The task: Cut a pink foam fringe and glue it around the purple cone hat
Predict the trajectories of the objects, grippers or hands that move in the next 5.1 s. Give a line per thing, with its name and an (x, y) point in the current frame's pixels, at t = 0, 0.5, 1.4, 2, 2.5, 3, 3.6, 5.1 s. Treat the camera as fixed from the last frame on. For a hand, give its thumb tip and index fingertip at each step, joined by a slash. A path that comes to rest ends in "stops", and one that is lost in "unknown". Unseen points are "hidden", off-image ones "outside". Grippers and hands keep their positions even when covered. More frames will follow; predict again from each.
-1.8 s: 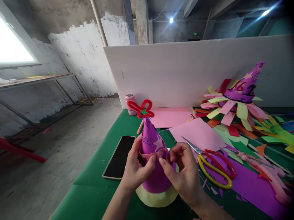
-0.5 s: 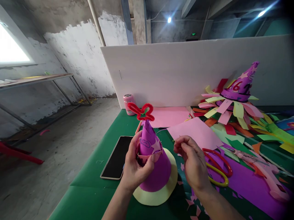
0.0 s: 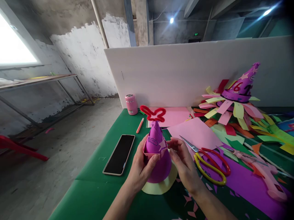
right hand: (172, 147)/(170, 142) (170, 154)/(168, 144) (162, 149)/(162, 143) (162, 148)/(163, 142) (162, 149)/(163, 143) (160, 151)/(163, 142) (160, 149)/(164, 142) (183, 149)/(177, 152)

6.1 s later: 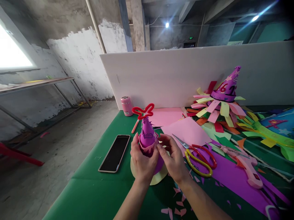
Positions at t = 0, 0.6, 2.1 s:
pink foam fringe strip: (147, 149) (149, 150) (149, 143)
left hand: (156, 143)/(138, 133) (154, 150)/(143, 136) (131, 148)/(136, 147)
right hand: (160, 144)/(159, 137) (158, 146)/(157, 140) (266, 159)/(286, 157)

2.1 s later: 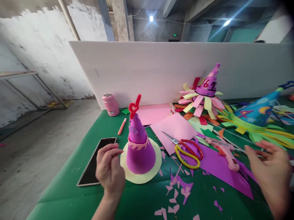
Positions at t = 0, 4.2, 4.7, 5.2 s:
pink hot glue gun: (224, 150) (185, 133) (185, 134) (180, 136)
long translucent glue stick: (235, 145) (205, 113) (204, 113) (198, 116)
left hand: (117, 154)/(123, 153) (146, 146)/(137, 132) stops
right hand: (243, 147)/(256, 143) (186, 147)/(181, 138) (184, 148)/(177, 136) unknown

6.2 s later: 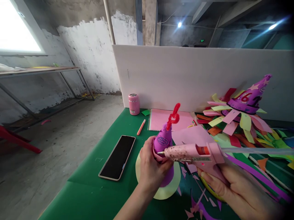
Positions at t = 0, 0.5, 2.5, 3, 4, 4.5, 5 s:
pink hot glue gun: (200, 156) (197, 160) (213, 150) (221, 158) stops
long translucent glue stick: (255, 150) (258, 169) (268, 151) (262, 159) (252, 162) stops
left hand: (168, 157)/(158, 138) (169, 156)/(157, 139) (169, 153)/(154, 138) (172, 155)/(150, 134) (152, 153)/(152, 137) (153, 151)/(154, 138) (151, 150)/(153, 138)
right hand: (201, 173)/(190, 149) (197, 179)/(191, 155) (213, 167)/(211, 169) (220, 163)/(222, 165) (164, 159)/(167, 138) (163, 155)/(165, 138) (159, 155)/(161, 139)

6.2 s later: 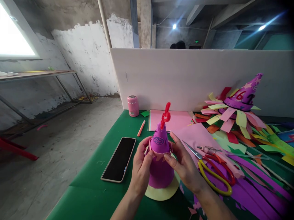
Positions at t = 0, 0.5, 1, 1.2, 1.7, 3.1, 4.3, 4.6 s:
purple cone hat with yellow brim and red bow: (161, 163) (160, 163) (160, 163) (160, 163) (159, 163) (157, 167) stops
pink foam fringe strip: (160, 156) (158, 155) (159, 156) (159, 155) (158, 156) (155, 159) stops
left hand: (150, 149)/(151, 138) (161, 155)/(152, 136) (161, 154)/(153, 136) (161, 154)/(153, 136) (161, 155)/(152, 135) (160, 158)/(153, 137) (161, 159)/(157, 142) (162, 158)/(158, 142)
right hand: (167, 154)/(171, 133) (165, 154)/(171, 133) (170, 154)/(171, 133) (170, 153)/(171, 133) (167, 152)/(170, 133) (165, 154)/(169, 133) (167, 157)/(168, 136) (166, 157)/(169, 146)

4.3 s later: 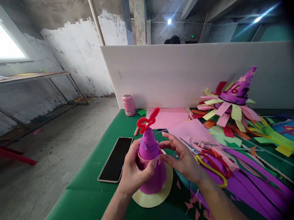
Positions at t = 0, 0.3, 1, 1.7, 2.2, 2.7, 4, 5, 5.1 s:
left hand: (155, 158)/(151, 141) (156, 157)/(152, 141) (155, 157)/(152, 142) (155, 158)/(153, 143) (154, 159)/(148, 142) (152, 161)/(149, 138) (152, 160)/(150, 141) (158, 167)/(152, 142) (158, 165)/(152, 144)
right hand: (162, 156)/(163, 134) (160, 156)/(164, 144) (160, 156)/(158, 156) (159, 156)/(159, 156) (165, 159)/(157, 157) (169, 154)/(162, 163) (160, 163)/(158, 166) (160, 158)/(162, 152) (159, 158)/(162, 150)

